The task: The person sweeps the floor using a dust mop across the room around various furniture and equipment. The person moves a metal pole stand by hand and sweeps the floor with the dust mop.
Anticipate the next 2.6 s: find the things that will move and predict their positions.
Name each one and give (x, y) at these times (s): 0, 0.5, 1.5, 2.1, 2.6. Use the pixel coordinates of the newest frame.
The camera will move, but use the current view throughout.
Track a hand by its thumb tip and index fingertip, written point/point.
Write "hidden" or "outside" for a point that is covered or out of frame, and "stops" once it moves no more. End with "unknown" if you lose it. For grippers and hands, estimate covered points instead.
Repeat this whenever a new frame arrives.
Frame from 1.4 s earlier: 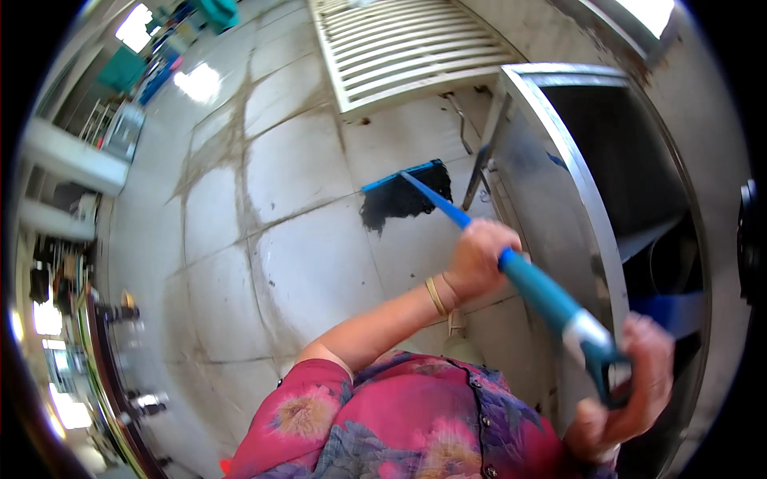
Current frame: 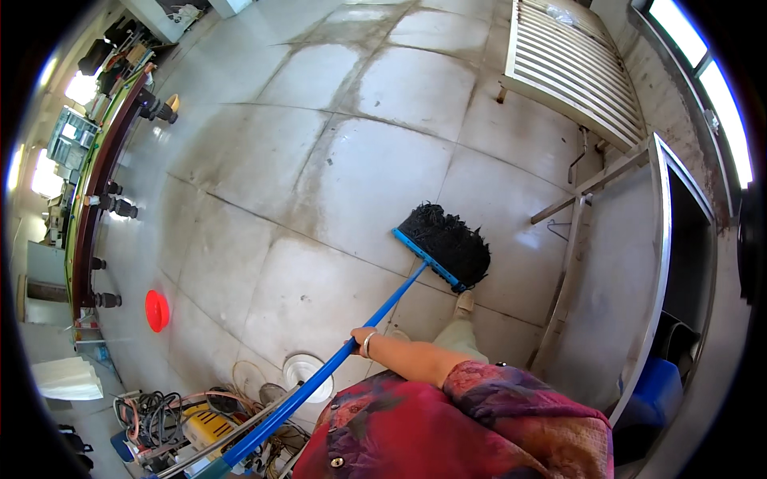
dust mop with blue handle and black head: (393, 299) (438, 243) (523, 130) (458, 126) (359, 161)
left hand: outside (238, 463)/outside (345, 252)/(330, 244) (267, 199)/(244, 184) unknown
right hand: (352, 332)/(355, 334) (410, 283)/(415, 282) (499, 171)/(505, 169) (436, 199)/(437, 198) (331, 197)/(341, 196)

